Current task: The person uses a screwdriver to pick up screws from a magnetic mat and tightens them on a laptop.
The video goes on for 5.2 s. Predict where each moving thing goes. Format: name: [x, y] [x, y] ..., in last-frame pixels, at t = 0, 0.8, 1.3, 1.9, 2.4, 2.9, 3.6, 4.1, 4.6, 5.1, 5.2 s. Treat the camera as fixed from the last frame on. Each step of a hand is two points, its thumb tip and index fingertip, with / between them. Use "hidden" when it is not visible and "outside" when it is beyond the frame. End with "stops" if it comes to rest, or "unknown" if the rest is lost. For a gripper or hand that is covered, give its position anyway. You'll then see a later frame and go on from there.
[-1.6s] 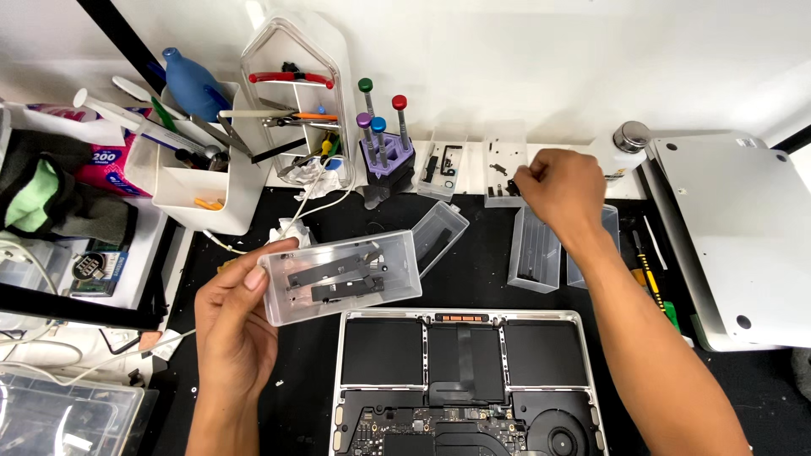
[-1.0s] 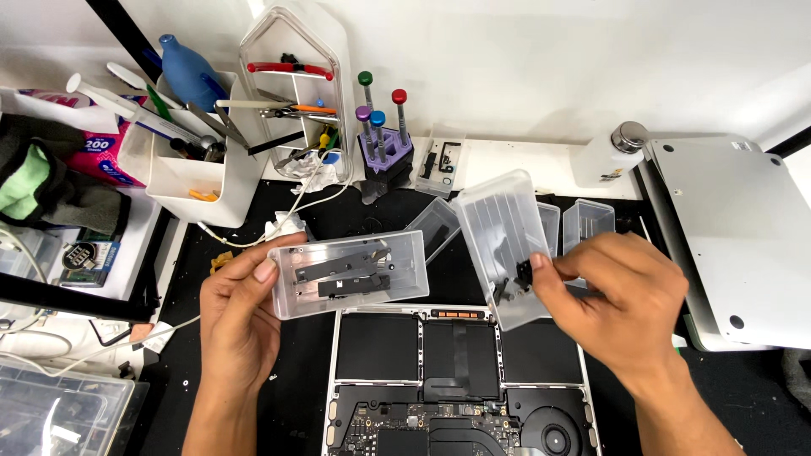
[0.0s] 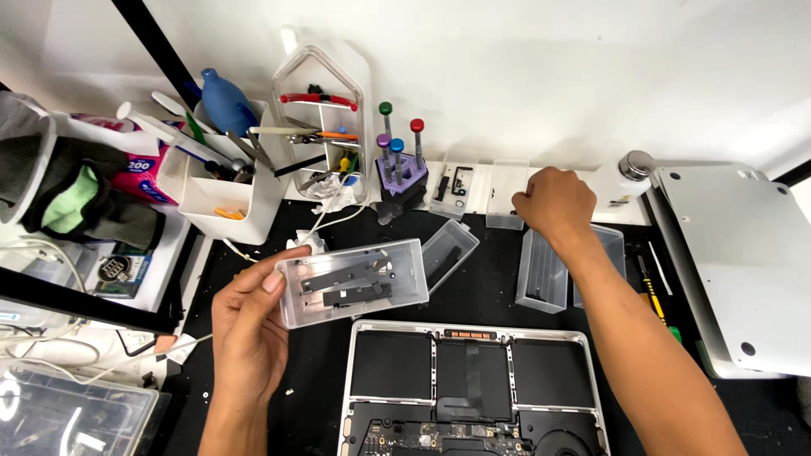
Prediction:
clear plastic box with small black parts: [508, 196] [486, 202] stops
clear plastic box with rings and metal parts: [452, 185] [458, 175] [475, 254] [472, 299] [472, 303] [452, 385] [455, 384] [455, 384] [458, 384] [460, 380] [460, 377]
right hand: [527, 199]/[530, 202] [473, 221]/[468, 209] [509, 290]/[510, 298] [530, 330]/[521, 336] [522, 334]/[524, 346] [504, 438]/[503, 435] [520, 431]/[514, 436] [528, 439]/[523, 433] [535, 435]/[529, 431] [532, 442]/[526, 426] [536, 434]/[529, 424]

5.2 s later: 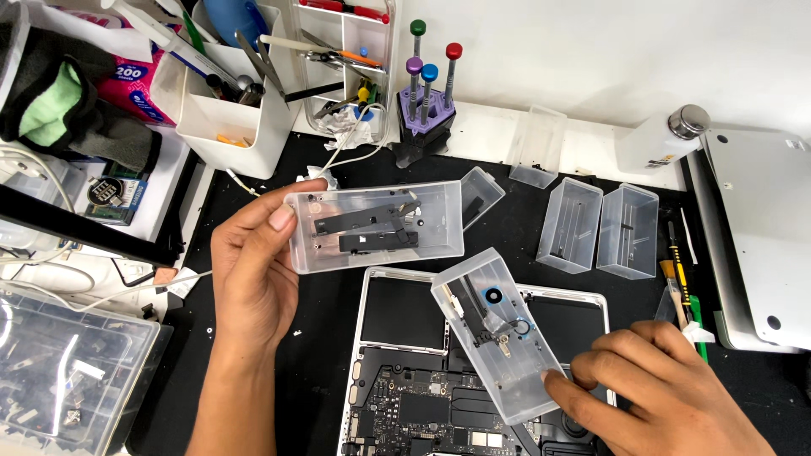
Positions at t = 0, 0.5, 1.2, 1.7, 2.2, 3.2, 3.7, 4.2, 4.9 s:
clear plastic box with flat black brackets and screws: [375, 227] [377, 227] [374, 228] [374, 228] [375, 228] [374, 229] [363, 225] [372, 211] [349, 281]
clear plastic box with rings and metal parts: [499, 334] [500, 322] [501, 321] [507, 319] [513, 319] [505, 324] [447, 292] [450, 284] [459, 250]
left hand: [292, 213]/[319, 187] [291, 213]/[318, 185] [289, 213]/[317, 186] [289, 213]/[317, 186] [290, 214]/[317, 186] [289, 214]/[316, 186] [278, 212]/[305, 182] [293, 199]/[317, 176] [274, 279]/[292, 239]
right hand: [561, 395]/[552, 384] [568, 385]/[553, 371] [573, 383]/[556, 369] [587, 357]/[557, 366] [580, 363]/[555, 367] [585, 361]/[557, 367] [489, 319]/[479, 317] [495, 318]/[486, 319] [509, 277]/[488, 271]

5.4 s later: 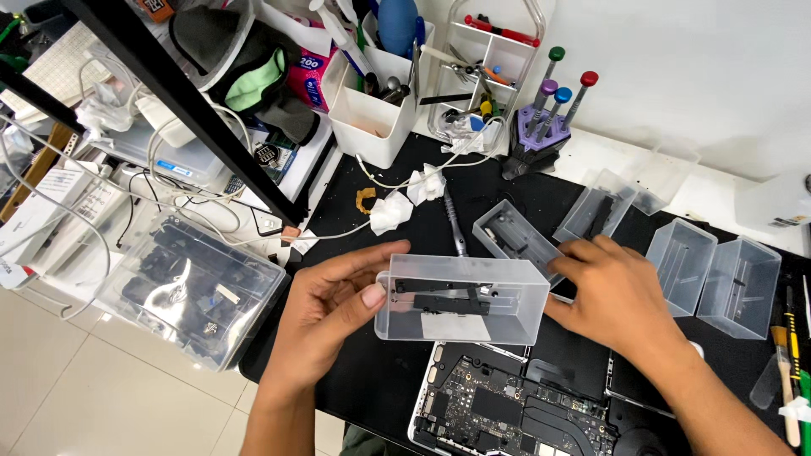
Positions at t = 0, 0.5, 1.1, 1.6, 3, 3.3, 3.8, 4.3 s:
clear plastic box with flat black brackets and screws: [461, 299] [462, 306] [429, 301] [372, 292] [393, 303] stops
gray metal precision screwdriver: [452, 222] [452, 222] [452, 222] [452, 222] hidden [443, 209] [670, 271] outside
left hand: [385, 290]/[403, 246] [383, 299]/[405, 251] [365, 302]/[381, 264] [318, 288]/[321, 280] [321, 307]/[327, 301] [324, 307]/[329, 301] [326, 308]/[329, 299] [320, 299]/[320, 292]
right hand: [539, 293]/[554, 273] [559, 292]/[541, 259] [806, 395]/outside outside [457, 240]/[438, 244] [441, 250]/[429, 250] [689, 238]/[654, 224] outside

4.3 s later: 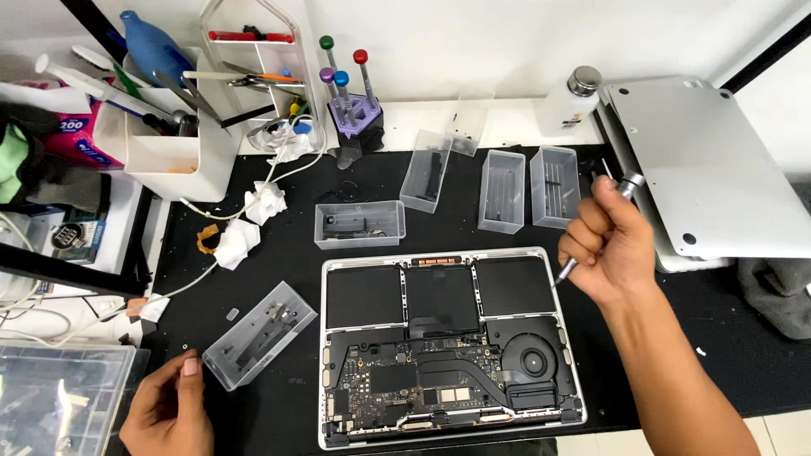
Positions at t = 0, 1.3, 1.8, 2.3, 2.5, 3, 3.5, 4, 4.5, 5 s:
gray metal precision screwdriver: [596, 228] hidden hidden hidden hidden [509, 396] [510, 370] [495, 384] [348, 364] [357, 382]
left hand: [190, 359]/[189, 353] [255, 340]/[260, 329] [279, 331]/[279, 315] [289, 334]/[283, 315] [288, 330]/[282, 320] [281, 311]/[277, 309] [263, 355]/[274, 346] [310, 407]/[318, 397] [319, 406]/[323, 396] [301, 401]/[315, 387]

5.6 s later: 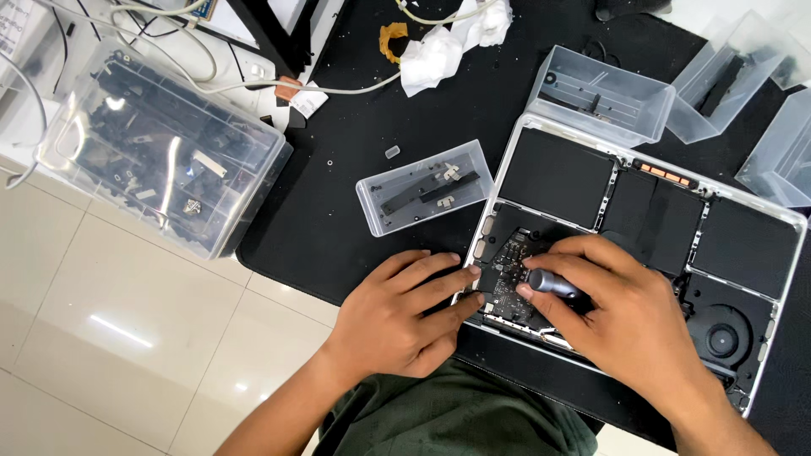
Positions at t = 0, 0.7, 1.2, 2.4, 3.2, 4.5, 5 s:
clear plastic box with flat black brackets and screws: [424, 187] [424, 187] [424, 187] [424, 187] [424, 187] [486, 290] [514, 367]
gray metal precision screwdriver: [555, 285] [508, 302] [509, 301] [576, 280] [578, 277] [759, 309] [688, 386]
left hand: [455, 318]/[477, 303] [463, 286]/[467, 267] [470, 283]/[482, 264] [471, 324]/[490, 303] [475, 321]/[490, 304] [423, 324]/[399, 282] [449, 396]/[425, 340]
right hand: [527, 291]/[526, 264] [500, 309]/[499, 286] [505, 309]/[501, 290] [549, 283]/[550, 265] [552, 282]/[551, 260] [773, 312]/[732, 300] [730, 432]/[670, 354]

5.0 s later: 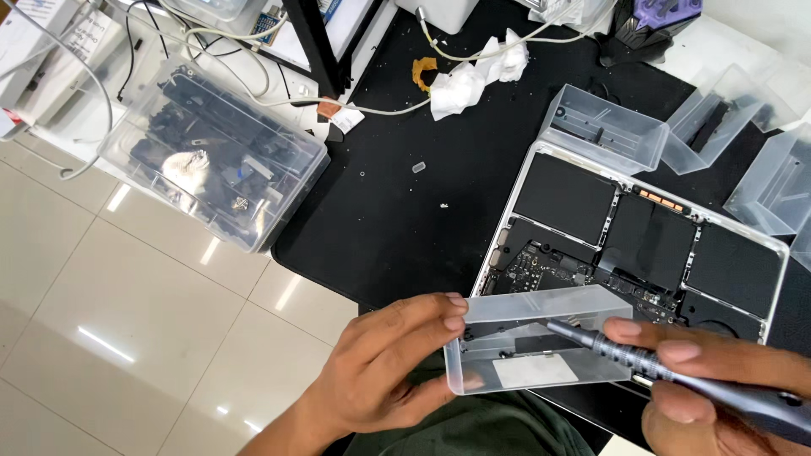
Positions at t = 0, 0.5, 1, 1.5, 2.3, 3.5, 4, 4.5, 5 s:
clear plastic box with flat black brackets and screws: [537, 339] [542, 343] [565, 349] [561, 349] [428, 249] [435, 239] stops
gray metal precision screwdriver: [684, 376] [734, 379] [666, 434] [632, 426] [671, 329] [659, 384] [696, 431] [703, 446] [736, 411]
left hand: [472, 377]/[453, 324] [483, 383]/[463, 325] [501, 388]/[482, 334] [496, 388]/[478, 332] [402, 296]/[374, 253] [514, 339]/[508, 326] [519, 392]/[512, 370] [529, 414]/[519, 394] [424, 234]/[418, 235]
right hand: [722, 416]/[668, 349] [759, 414]/[715, 357] [682, 445]/[623, 404] [577, 435]/[587, 391] [653, 320]/[810, 345] [636, 391]/[643, 364] [662, 438]/outside [654, 449]/[684, 428] [709, 390]/outside

